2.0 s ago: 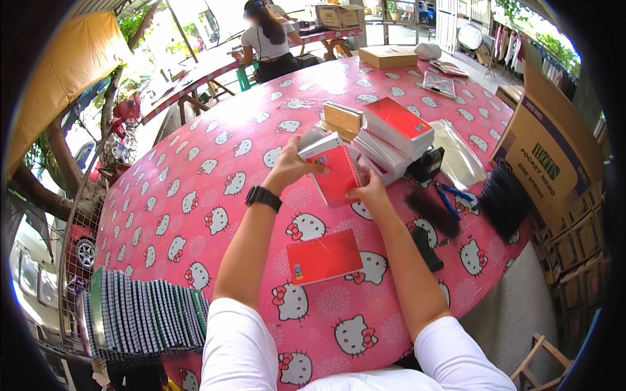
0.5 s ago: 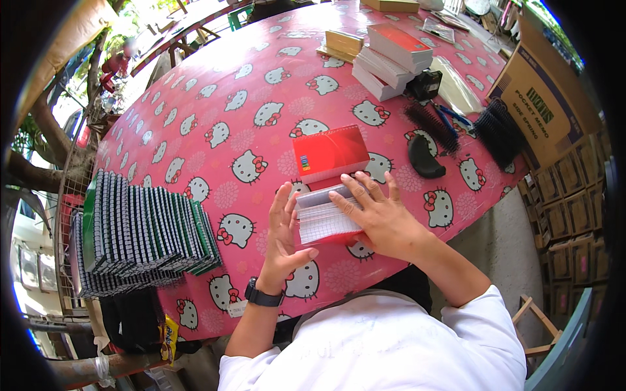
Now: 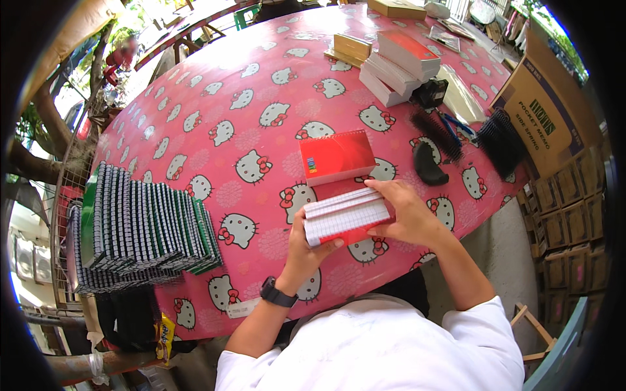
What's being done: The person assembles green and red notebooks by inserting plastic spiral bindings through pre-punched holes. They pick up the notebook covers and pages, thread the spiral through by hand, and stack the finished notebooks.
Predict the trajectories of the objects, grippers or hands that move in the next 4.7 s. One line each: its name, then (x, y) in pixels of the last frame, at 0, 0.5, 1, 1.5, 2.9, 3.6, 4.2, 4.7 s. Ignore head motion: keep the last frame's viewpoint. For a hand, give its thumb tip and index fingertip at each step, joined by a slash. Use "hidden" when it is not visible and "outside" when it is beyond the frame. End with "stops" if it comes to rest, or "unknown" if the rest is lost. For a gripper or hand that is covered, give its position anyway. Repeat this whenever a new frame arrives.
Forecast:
stack of unbound red notebooks: (347, 217) (343, 198) (344, 189) (340, 179) stops
single red pocket notebook: hidden hidden hidden hidden (336, 166) (332, 165) (334, 166) (341, 210)
left hand: (343, 240)/(317, 205) (327, 195)/(311, 185) (320, 199)/(302, 181) (288, 182)/(293, 174) (295, 186)/(299, 179) (298, 185)/(301, 179) (315, 184)/(313, 180) (331, 209)/(331, 193)
right hand: (370, 234)/(369, 180) (365, 229)/(369, 195) (370, 199)/(379, 173) (341, 204)/(335, 183) (352, 195)/(318, 192) (336, 195)/(317, 191) (332, 197)/(321, 188) (336, 263)/(333, 247)

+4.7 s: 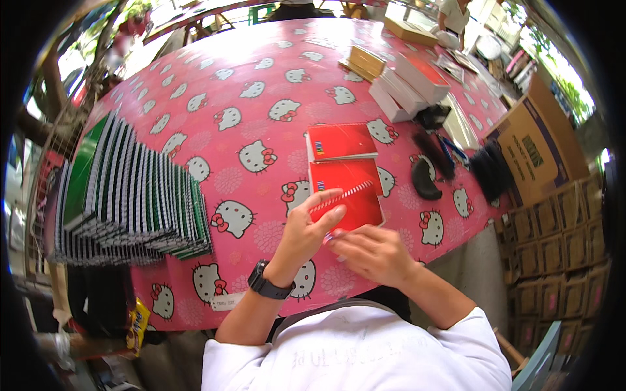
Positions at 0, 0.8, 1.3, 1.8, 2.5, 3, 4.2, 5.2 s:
single red pocket notebook: (346, 209) (332, 233) (345, 229) (340, 223) (344, 223) (346, 225) (340, 229) (349, 235)
black plastic spiral coil: hidden hidden (426, 153) (438, 160) (397, 224) (401, 232) (393, 238) (404, 244)
left hand: (338, 207)/(336, 193) (340, 239)/(356, 228) (359, 236)/(372, 228) (354, 230)/(366, 220) (360, 230)/(369, 222) (364, 232)/(368, 226) (369, 239)/(369, 231) (374, 245)/(378, 232)
right hand: (337, 260)/(336, 243) (398, 183)/(390, 184) (421, 154)/(424, 149) (437, 165)/(437, 149) (392, 228)/(389, 212) (390, 235)/(389, 226) (410, 228)/(406, 213) (393, 244)/(395, 238)

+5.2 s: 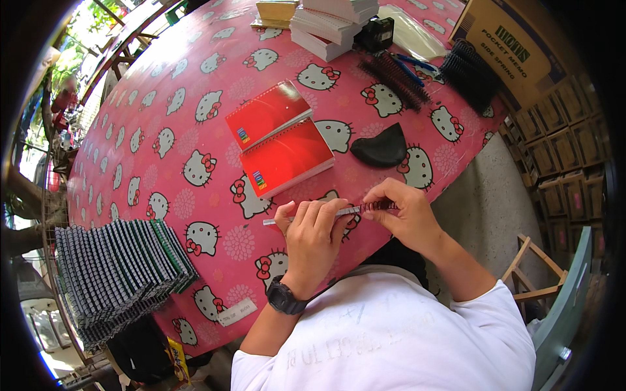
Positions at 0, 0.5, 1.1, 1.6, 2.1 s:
single red pocket notebook: (311, 216) (313, 219) (313, 227) (304, 217) (324, 220)
black plastic spiral coil: (379, 206) (383, 210) (385, 211) (375, 199) (371, 220)
curved black rubber pad: (380, 148) (378, 148) (372, 151) (378, 151) (360, 194)
left hand: (346, 216)/(342, 201) (350, 218)/(345, 210) (350, 220)/(347, 205) (342, 215)/(331, 201) (347, 225)/(337, 216)
right hand: (364, 212)/(367, 201) (373, 166)/(399, 135) (373, 177)/(369, 140) (380, 176)/(378, 140) (372, 209)/(363, 189)

